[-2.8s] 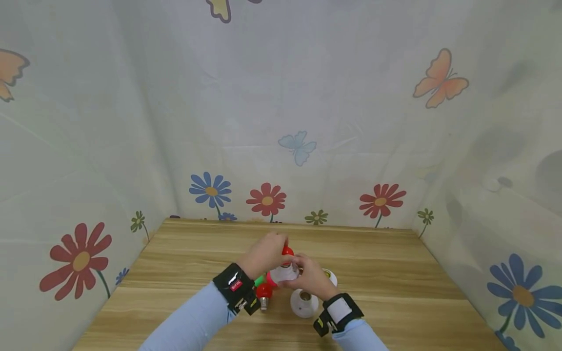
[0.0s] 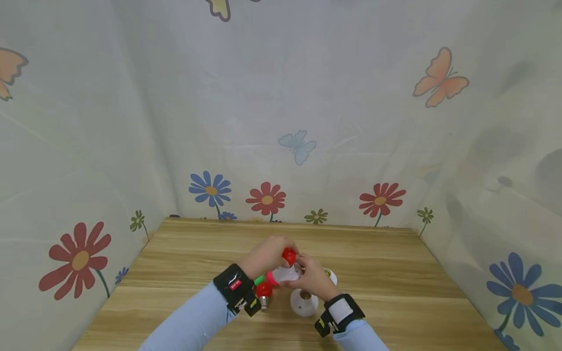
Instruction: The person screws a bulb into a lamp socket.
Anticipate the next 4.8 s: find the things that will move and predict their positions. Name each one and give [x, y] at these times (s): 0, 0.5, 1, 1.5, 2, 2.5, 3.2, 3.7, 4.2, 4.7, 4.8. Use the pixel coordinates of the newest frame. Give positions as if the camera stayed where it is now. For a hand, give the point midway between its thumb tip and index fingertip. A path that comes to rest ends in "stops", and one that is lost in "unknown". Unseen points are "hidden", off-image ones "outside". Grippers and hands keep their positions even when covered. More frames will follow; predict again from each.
left hand: [298, 259] [298, 259] [295, 254] [298, 254] [296, 256] [296, 257] [299, 246] [296, 255] [298, 255] [294, 248] [294, 248]

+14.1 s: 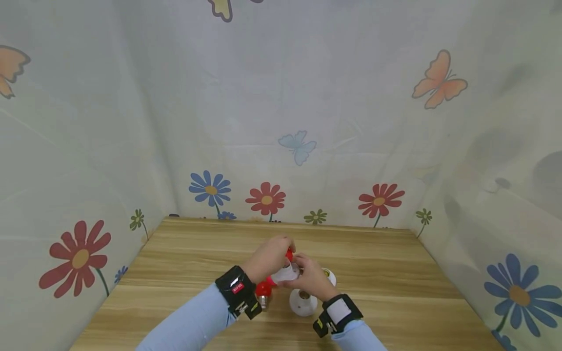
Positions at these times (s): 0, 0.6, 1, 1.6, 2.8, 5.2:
red light bulb: [289, 255] [290, 253] [292, 255] [290, 253] [293, 256] [364, 258]
white lamp socket: [285, 274] [287, 274] [288, 274] [288, 274] [291, 271] [360, 269]
left hand: [295, 255] [294, 252] [296, 254] [297, 255] [229, 247] [232, 268]

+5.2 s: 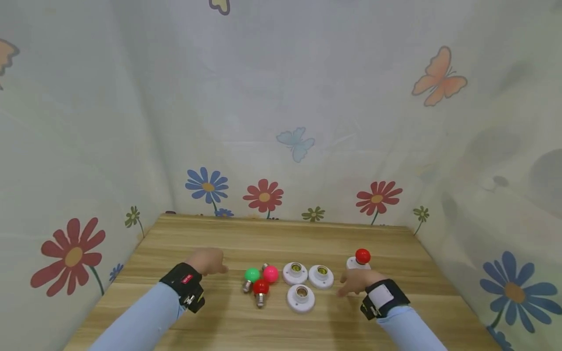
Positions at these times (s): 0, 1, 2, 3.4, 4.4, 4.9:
white lamp socket: [321, 276] [320, 272] [284, 255] [285, 259] stops
green light bulb: [251, 277] [251, 277] [251, 277] [287, 237] [286, 244] [285, 243]
left hand: [229, 266] [227, 270] [235, 272] [293, 236] [293, 241] [294, 242]

